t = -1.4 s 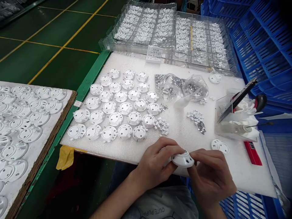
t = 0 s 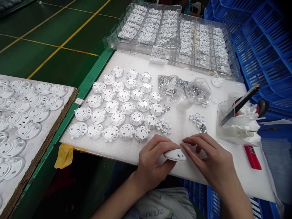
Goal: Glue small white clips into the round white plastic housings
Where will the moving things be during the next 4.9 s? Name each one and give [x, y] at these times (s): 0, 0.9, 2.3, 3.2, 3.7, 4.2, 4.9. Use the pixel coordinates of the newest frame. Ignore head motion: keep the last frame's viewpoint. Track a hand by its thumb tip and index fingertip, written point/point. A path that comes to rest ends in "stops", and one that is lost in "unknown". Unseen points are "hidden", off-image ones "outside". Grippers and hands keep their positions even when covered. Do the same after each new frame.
round white plastic housing: [175, 155] [178, 158] [181, 155] [186, 158] [187, 162] [188, 166] [189, 164]
small white clip: hidden [193, 159] [187, 152] [190, 153] hidden hidden hidden
left hand: [183, 156]/[182, 151] [181, 157]/[185, 154] [188, 161]/[189, 151] [193, 171]/[194, 153] [197, 182]/[194, 155] [195, 189]/[198, 162] [195, 188]/[202, 157]
right hand: [185, 144]/[184, 144] [191, 159]/[193, 159] [190, 159]/[191, 157] [195, 157]/[192, 156] [196, 160]/[192, 162] [194, 163]/[199, 164] [193, 161]/[199, 164]

